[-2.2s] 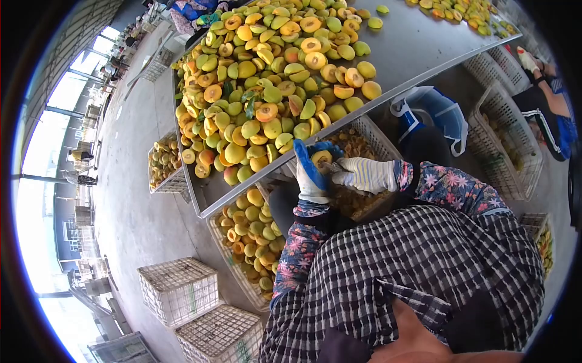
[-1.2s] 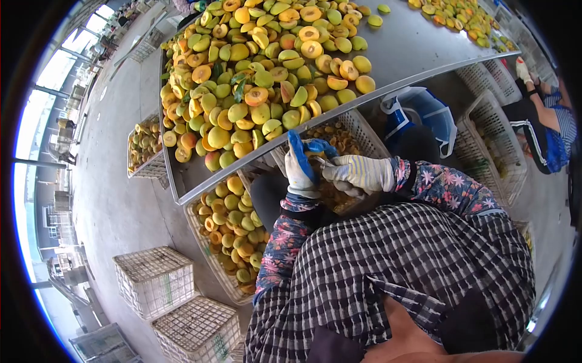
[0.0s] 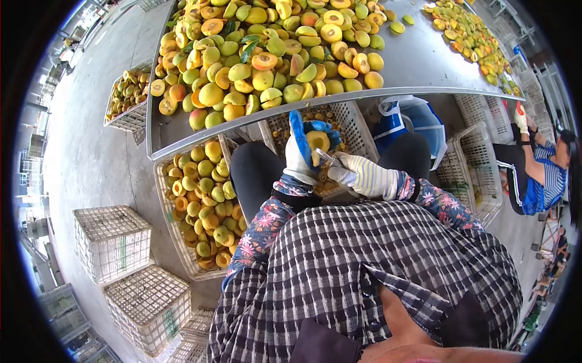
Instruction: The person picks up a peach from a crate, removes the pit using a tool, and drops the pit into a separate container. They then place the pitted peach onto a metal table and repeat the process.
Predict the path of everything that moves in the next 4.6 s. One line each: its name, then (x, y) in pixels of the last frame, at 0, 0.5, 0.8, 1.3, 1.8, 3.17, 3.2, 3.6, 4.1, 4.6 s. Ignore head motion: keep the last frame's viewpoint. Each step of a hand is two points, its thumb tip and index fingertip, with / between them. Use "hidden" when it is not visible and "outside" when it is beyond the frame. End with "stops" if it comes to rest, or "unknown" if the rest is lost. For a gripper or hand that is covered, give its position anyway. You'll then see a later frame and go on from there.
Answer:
metal pitting tool: (326, 158) (345, 142) (341, 151) (334, 154) (352, 157) (338, 110) (336, 111) (332, 117) (326, 129) (326, 135)
yellow peach half: (317, 142) (231, 166) hidden hidden hidden hidden hidden hidden hidden hidden
yellow peach half: hidden hidden hidden hidden hidden (308, 100) (310, 101) (325, 108) (324, 115) (324, 120)
left hand: (291, 114)/(320, 126) (199, 163)/(222, 149) (222, 225)/(217, 219) (225, 65)/(218, 58) (243, 20)/(245, 20) (281, 79)/(304, 72) (282, 80)/(307, 74) (304, 90)/(322, 87) (302, 92)/(324, 97) (311, 94)/(325, 101)
right hand: (329, 173)/(330, 172) (347, 157)/(347, 156) (342, 165)/(345, 165) (338, 169)/(339, 160) (353, 172)/(355, 162) (343, 132)/(345, 121) (341, 130)/(344, 118) (335, 134)/(343, 120) (332, 145)/(336, 129) (327, 146)/(327, 140)

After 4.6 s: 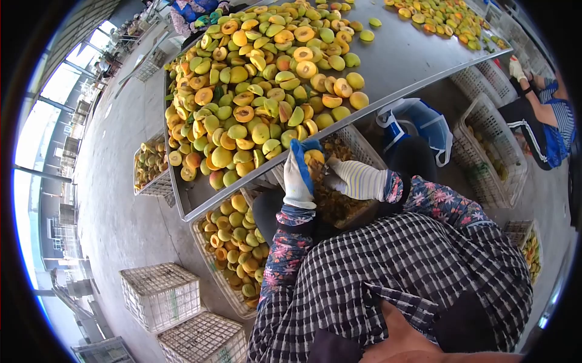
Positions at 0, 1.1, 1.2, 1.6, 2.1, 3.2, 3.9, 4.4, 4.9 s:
metal pitting tool: (324, 171) (324, 177) (322, 174) (326, 180) (355, 183) (331, 171) (314, 166) (320, 174) (322, 176)
yellow peach half: hidden hidden hidden hidden hidden (268, 151) (304, 158) (310, 170) (309, 168)
left hand: (294, 144)/(312, 142) (288, 144)/(319, 153) (284, 147)/(313, 154) (286, 148)/(322, 156) (227, 217)/(226, 220) (243, 148)/(267, 144) (289, 152)/(299, 138) (299, 158)/(311, 156) (286, 166)/(299, 154)
right hand: (327, 180)/(327, 174) (327, 184)/(327, 194) (324, 180)/(328, 194) (333, 172)/(332, 194) (362, 193)/(354, 177) (340, 186)/(338, 175) (321, 181)/(318, 164) (333, 177)/(330, 166) (325, 182)/(327, 181)

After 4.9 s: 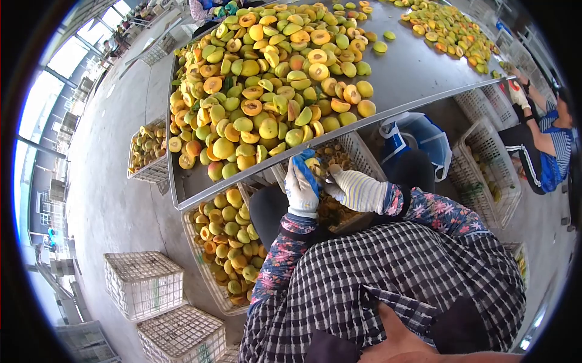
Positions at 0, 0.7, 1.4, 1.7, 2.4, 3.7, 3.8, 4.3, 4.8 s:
metal pitting tool: (326, 177) (316, 184) (321, 183) (324, 185) (353, 191) (322, 160) (316, 162) (325, 156) (319, 173)
yellow peach half: (314, 168) (307, 173) (318, 173) (321, 177) (280, 192) hidden hidden hidden hidden
yellow peach half: hidden hidden hidden hidden hidden (287, 160) (295, 161) (307, 163) (308, 166)
left hand: (292, 163)/(306, 152) (281, 158)/(307, 158) (304, 150)/(321, 161) (313, 155)/(327, 164) (283, 180)/(276, 173) (257, 146)/(285, 136) (266, 146)/(293, 139) (293, 154)/(300, 138) (276, 149)/(297, 145)
right hand: (328, 183)/(329, 183) (324, 191)/(326, 187) (323, 193)/(325, 192) (327, 190)/(331, 205) (363, 198)/(366, 190) (329, 178)/(332, 166) (324, 178)/(327, 165) (328, 171)/(334, 159) (328, 189)/(332, 174)

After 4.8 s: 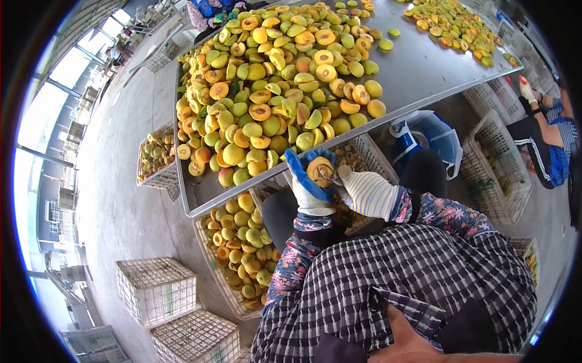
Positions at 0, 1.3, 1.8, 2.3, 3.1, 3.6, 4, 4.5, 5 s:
metal pitting tool: (331, 177) (329, 178) (329, 184) (331, 183) (361, 197) (356, 200) (350, 182) (339, 166) (337, 177)
yellow peach half: (320, 171) (317, 171) (322, 176) (328, 173) (235, 207) hidden hidden hidden hidden
orange peach half: (260, 112) (260, 112) (260, 112) (260, 112) (260, 112) (266, 123) (272, 135) (328, 159) (329, 171)
left hand: (287, 155)/(308, 150) (296, 161)/(311, 156) (320, 157)/(324, 161) (312, 147)/(330, 156) (242, 203)/(233, 200) (267, 107)/(247, 108) (260, 128)/(271, 121) (309, 147)/(326, 137) (300, 151)/(325, 153)
right hand: (340, 193)/(344, 178) (335, 189)/(338, 178) (330, 197)/(335, 191) (331, 192)/(334, 198) (367, 207)/(369, 197) (366, 222)/(364, 201) (355, 194)/(353, 182) (345, 178)/(350, 163) (343, 195)/(343, 176)

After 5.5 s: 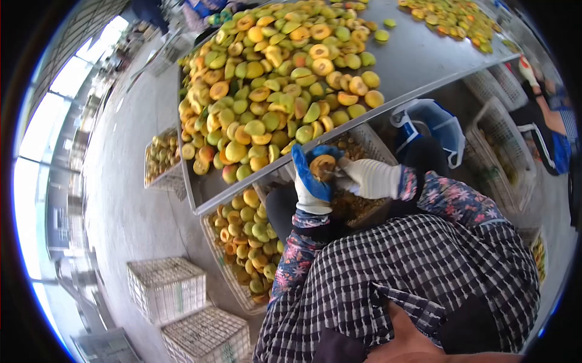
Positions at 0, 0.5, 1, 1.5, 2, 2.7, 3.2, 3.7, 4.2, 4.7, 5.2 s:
metal pitting tool: (334, 172) (334, 178) (329, 171) (338, 168) (348, 186) (348, 194) (353, 194) (355, 187) (330, 162) (335, 172) (337, 174)
orange peach half: (323, 166) (324, 170) (323, 165) (293, 184) (235, 205) hidden hidden hidden hidden hidden hidden
yellow peach half: hidden hidden hidden hidden hidden hidden hidden (241, 151) (314, 159) (325, 163) (328, 168)
left hand: (293, 149)/(323, 150) (303, 147)/(325, 157) (295, 143)/(321, 149) (267, 165)/(290, 168) (238, 204)/(227, 205) (247, 206)/(241, 196) (247, 166)/(234, 154) (240, 147)/(237, 138) (290, 153)/(309, 142) (304, 152)/(323, 148) (307, 152)/(323, 151)
right hand: (344, 182)/(344, 169) (337, 190)/(331, 181) (332, 181)/(336, 193) (354, 169)/(354, 190) (356, 188)/(360, 202) (355, 199)/(360, 209) (359, 198)/(364, 209) (360, 192)/(368, 206) (337, 178)/(344, 166) (339, 182)/(344, 170) (343, 185)/(345, 176)

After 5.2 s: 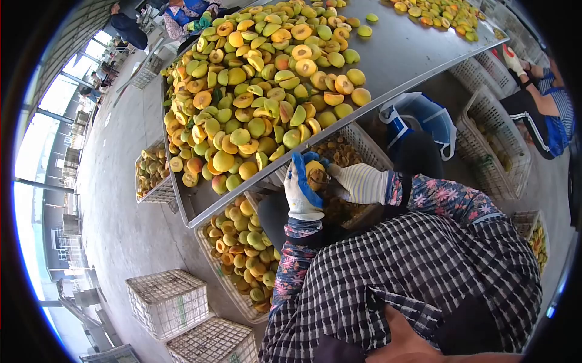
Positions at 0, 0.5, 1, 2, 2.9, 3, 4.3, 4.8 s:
metal pitting tool: (325, 179) (327, 182) (321, 184) (325, 184) (323, 189) (322, 188) (344, 187) (341, 191)
yellow peach half: (315, 173) (316, 175) (310, 176) (318, 178) (321, 179) (321, 179) (227, 234) hidden
left hand: (292, 159)/(309, 156) (293, 160)/(309, 159) (294, 172)/(294, 160) (305, 165)/(316, 164) (311, 161)/(326, 166) (306, 159)/(324, 164) (211, 238)/(216, 224) (248, 220)/(231, 220)
right hand: (332, 189)/(333, 180) (332, 186)/(330, 183) (322, 196)/(318, 187) (328, 195)/(332, 202) (327, 189)/(334, 204) (328, 189)/(335, 205) (349, 190)/(350, 196) (346, 196)/(350, 199)

